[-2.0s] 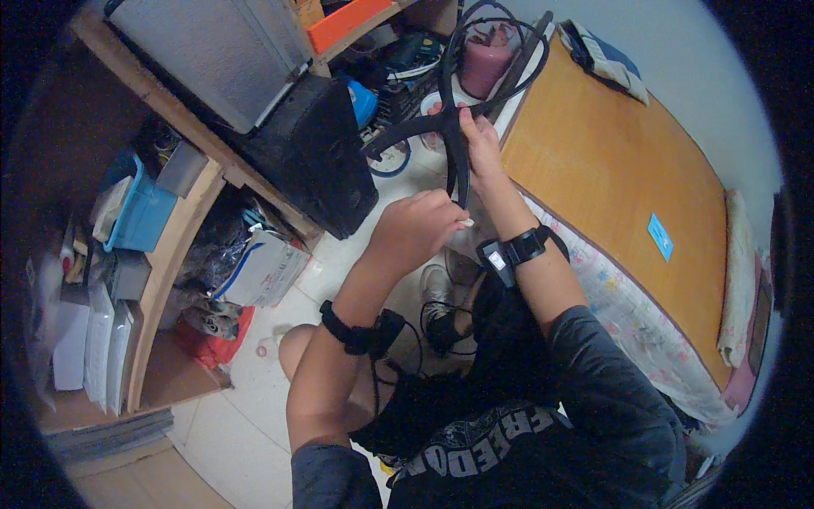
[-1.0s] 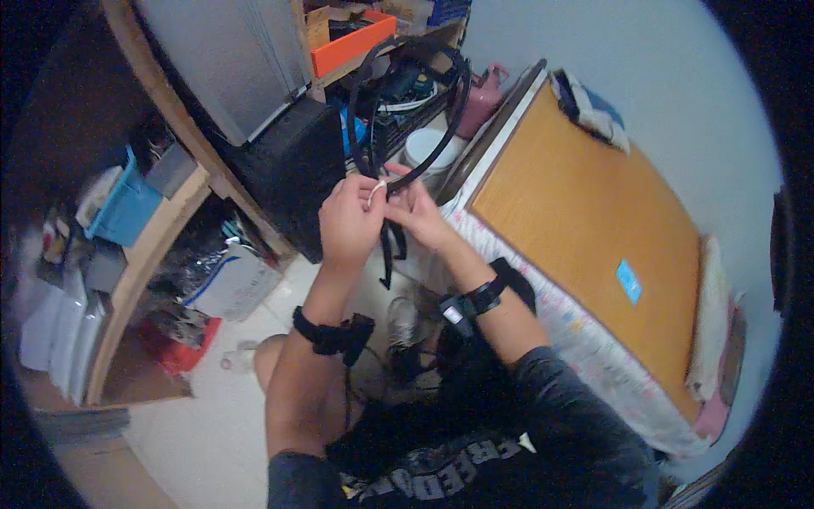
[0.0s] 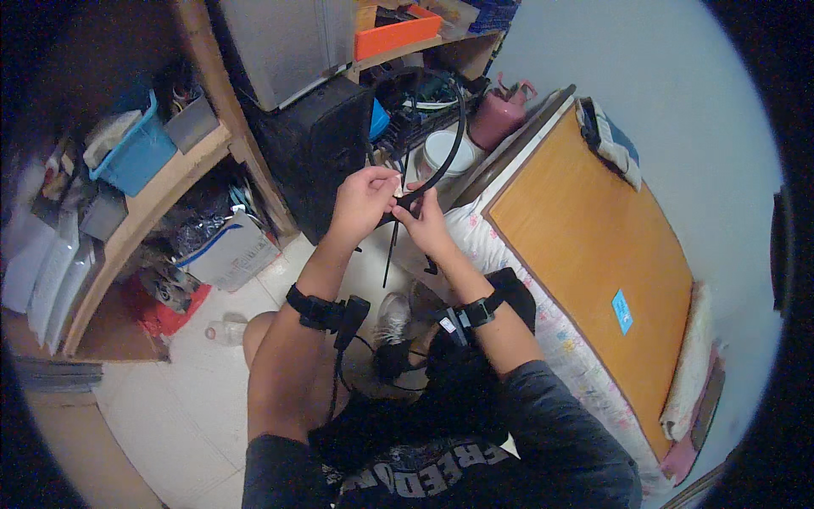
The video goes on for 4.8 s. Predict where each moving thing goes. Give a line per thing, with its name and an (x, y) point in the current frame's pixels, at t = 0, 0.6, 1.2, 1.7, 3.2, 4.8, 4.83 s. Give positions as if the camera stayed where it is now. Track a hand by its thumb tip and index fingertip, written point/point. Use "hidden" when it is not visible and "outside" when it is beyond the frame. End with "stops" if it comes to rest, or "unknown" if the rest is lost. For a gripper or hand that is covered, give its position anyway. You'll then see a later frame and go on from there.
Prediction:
black plastic ring-shaped stand with legs: (410, 185) (399, 181) (397, 185) (379, 193) (391, 176) (386, 168) (384, 167)
small white wad of tissue: (396, 186) (380, 186) (364, 177) (324, 147) (355, 164) (363, 195) (360, 194)
left hand: (393, 178)/(394, 174) (390, 191)/(372, 193) (382, 171)/(363, 185) (319, 137)/(321, 140) (353, 155)/(359, 160) (373, 196)/(364, 192) (370, 194)/(361, 191)
right hand: (394, 206)/(411, 182) (393, 207)/(414, 180) (394, 209)/(411, 184) (390, 222)/(401, 196) (397, 205)/(418, 181) (391, 192)/(406, 181) (389, 193)/(406, 180)

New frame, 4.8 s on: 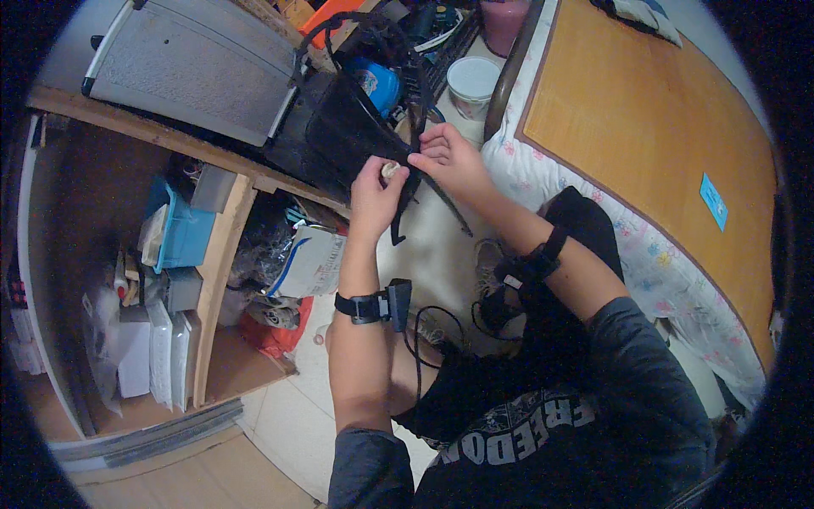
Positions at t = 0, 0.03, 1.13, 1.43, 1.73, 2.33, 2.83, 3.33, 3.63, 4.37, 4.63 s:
black plastic ring-shaped stand with legs: (397, 134) (394, 134) (408, 139) (419, 138) (417, 139) (417, 144) (412, 138) (396, 143) (389, 140) (390, 132) (391, 134)
small white wad of tissue: (389, 169) (385, 169) (387, 154) (413, 166) (410, 165) (413, 172) (399, 174) (385, 176) (377, 175) (384, 168) (385, 168)
left hand: (398, 166)/(389, 166) (395, 166)/(386, 166) (394, 155)/(386, 139) (408, 171)/(411, 152) (409, 164)/(406, 154) (412, 172)/(409, 163) (361, 163)/(370, 162) (408, 165)/(395, 167) (395, 162)/(393, 169) (400, 155)/(404, 163) (401, 154)/(407, 160)
right hand: (409, 156)/(424, 136) (408, 158)/(423, 135) (406, 186)/(402, 166) (412, 175)/(414, 162) (412, 178)/(415, 160) (416, 176)/(416, 167) (411, 171)/(407, 154) (418, 186)/(409, 161) (440, 128)/(432, 108) (441, 114)/(437, 113) (438, 113)/(434, 121)

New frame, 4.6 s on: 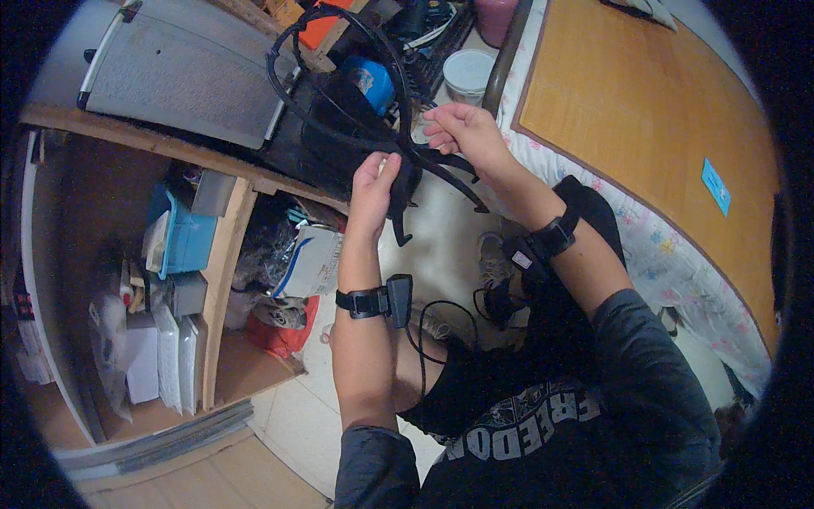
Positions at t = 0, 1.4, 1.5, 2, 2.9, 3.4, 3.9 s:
black plastic ring-shaped stand with legs: (385, 131) (399, 125) (400, 124) (399, 124) (409, 115) (404, 121) (382, 150)
left hand: (396, 151)/(403, 157) (398, 158)/(392, 160) (398, 157)/(395, 160) (399, 158)/(397, 174) (375, 164)/(388, 161) (372, 156)/(379, 170) (316, 151)/(345, 145)
right hand: (431, 108)/(428, 116) (413, 146)/(412, 147) (416, 141)/(412, 141) (416, 141)/(413, 139) (423, 131)/(422, 131) (423, 142)/(428, 130) (427, 181)/(429, 172)

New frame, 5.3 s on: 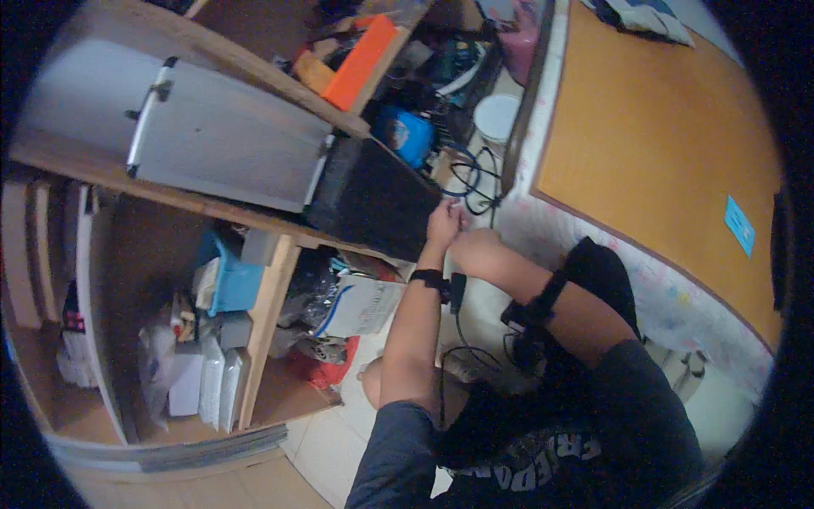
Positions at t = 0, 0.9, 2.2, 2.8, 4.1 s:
silver aluminium case with black handle: (232, 137) (254, 127) (264, 137) (243, 133) (219, 171)
left hand: (457, 203)/(457, 197) (163, 107)/(155, 96) (160, 97)/(162, 98) (129, 93)/(131, 94) (95, 146)/(104, 168)
right hand: (466, 255)/(463, 253) (468, 265)/(478, 251) (464, 261)/(473, 249) (422, 227)/(426, 207) (436, 166)/(420, 177)

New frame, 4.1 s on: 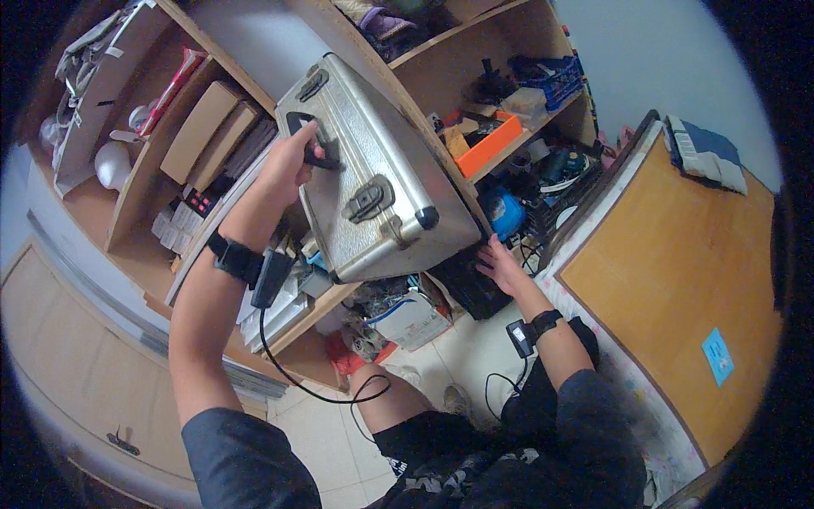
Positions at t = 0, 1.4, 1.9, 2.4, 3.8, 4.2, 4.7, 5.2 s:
small white wad of tissue: hidden hidden hidden hidden (358, 365) (367, 377) (369, 390) (370, 374)
silver aluminium case with black handle: (379, 178) (394, 368) (425, 364) (429, 361) (411, 361) stops
left hand: (314, 123)/(315, 139) (350, 387)/(343, 385) (398, 360)/(393, 360) (405, 363)/(401, 360) (363, 366)/(359, 359) (370, 381)/(369, 373) (370, 391)/(371, 384) (369, 376)/(370, 370)
right hand: (495, 232)/(485, 238) (466, 358)/(448, 370) (477, 366)/(459, 382) (471, 367)/(472, 374) (387, 347)/(385, 341) (386, 367)/(382, 353) (402, 376)/(383, 348) (400, 373)/(382, 349)

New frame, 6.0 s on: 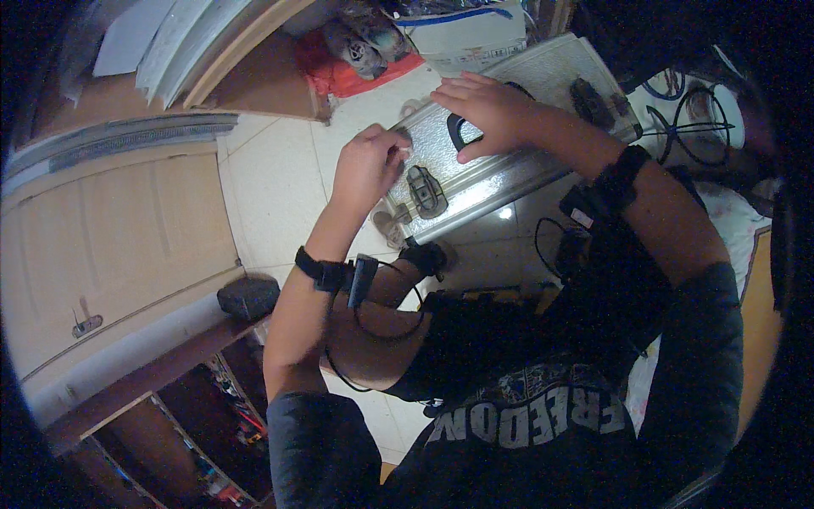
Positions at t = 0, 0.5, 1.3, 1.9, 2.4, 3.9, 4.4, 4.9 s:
small white wad of tissue: (402, 153) (399, 163) (397, 149) (398, 190) (402, 140) (421, 163) (459, 178) (466, 171)
left hand: (401, 152)/(406, 140) (398, 162)/(400, 153) (394, 150)/(391, 142) (401, 193)/(394, 180) (404, 147)/(397, 135) (424, 159)/(425, 154) (462, 184)/(467, 168) (468, 176)/(465, 162)
right hand: (465, 153)/(438, 91) (471, 147)/(436, 88) (472, 148)/(436, 88) (470, 151)/(437, 86) (468, 153)/(436, 89) (493, 139)/(472, 92) (491, 125)/(476, 82) (588, 45)/(604, 48)

